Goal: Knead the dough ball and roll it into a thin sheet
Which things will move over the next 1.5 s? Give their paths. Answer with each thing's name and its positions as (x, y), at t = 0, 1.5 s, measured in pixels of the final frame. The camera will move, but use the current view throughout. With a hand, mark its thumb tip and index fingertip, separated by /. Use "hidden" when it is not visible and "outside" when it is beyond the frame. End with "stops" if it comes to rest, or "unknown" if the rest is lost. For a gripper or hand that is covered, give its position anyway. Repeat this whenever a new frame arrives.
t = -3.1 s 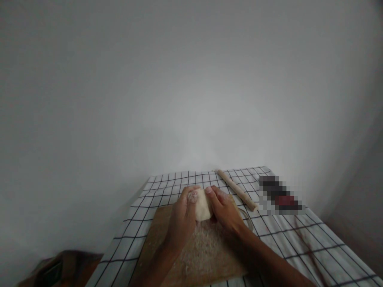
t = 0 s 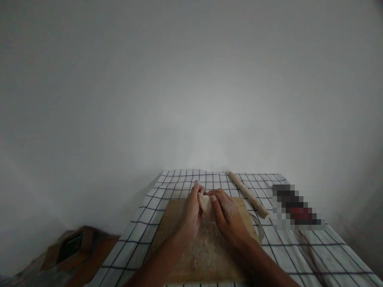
left hand: (201, 180)/(205, 193) (209, 171)/(221, 169)
right hand: (215, 197)/(206, 197) (202, 179)/(198, 154)

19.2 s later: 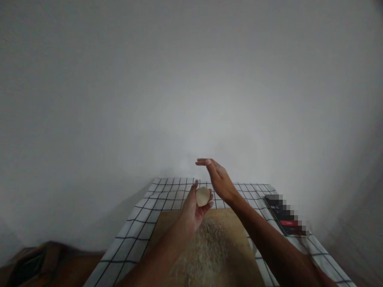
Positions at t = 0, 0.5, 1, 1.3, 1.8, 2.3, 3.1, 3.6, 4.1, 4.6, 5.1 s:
pale dough ball: (203, 196) (198, 207) (207, 214) (205, 214) (212, 226) (210, 232) (212, 227) (213, 234) stops
wooden rolling pin: hidden (238, 203) (238, 203) (238, 203) (241, 202) (244, 191) (249, 179) (249, 177) (224, 190) (239, 199) (251, 191)
left hand: (205, 183)/(206, 186) (197, 192)/(202, 197) (206, 197)/(210, 202) (219, 208)/(216, 207) (220, 234)/(220, 210) (217, 243)/(220, 218) (214, 242)/(222, 221) (211, 213)/(213, 205) (201, 197)/(203, 201) (220, 213)/(229, 211) (239, 200)/(232, 182)
right hand: (208, 164)/(195, 167) (210, 217)/(207, 201) (206, 229)/(206, 204) (228, 202)/(225, 197) (243, 206)/(246, 209) (247, 193)/(246, 200) (244, 193)/(246, 195) (243, 192)/(246, 197) (234, 202)/(246, 211) (248, 208)/(257, 222) (259, 196)/(261, 215)

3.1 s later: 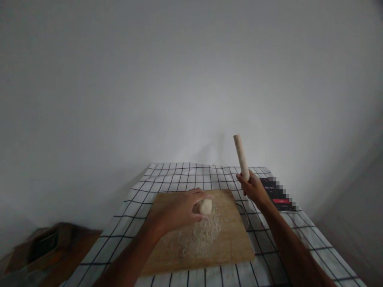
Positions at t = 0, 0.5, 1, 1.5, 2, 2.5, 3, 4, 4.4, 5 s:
pale dough ball: (205, 206) (206, 213) (206, 213) (206, 213) (206, 213) (206, 213) (207, 222) (205, 223) (206, 221) (206, 220)
wooden rolling pin: (243, 162) (243, 160) (217, 172) (233, 181) (245, 173) (257, 167) (254, 166) (250, 169) (249, 169) (246, 170)
left hand: (207, 220)/(215, 201) (202, 193)/(205, 186) (193, 179)/(196, 183) (212, 193)/(221, 192) (231, 181)/(226, 164) (231, 184)/(225, 164) (234, 193)/(228, 173) (231, 194)/(223, 175) (228, 198)/(222, 183) (226, 215)/(229, 199)
right hand: (238, 175)/(240, 178) (237, 174)/(240, 179) (227, 183)/(238, 192) (241, 188)/(249, 202) (252, 177)/(253, 195) (264, 171)/(258, 189) (261, 172)/(258, 189) (258, 174)/(256, 192) (257, 175)/(255, 193) (254, 176)/(253, 193)

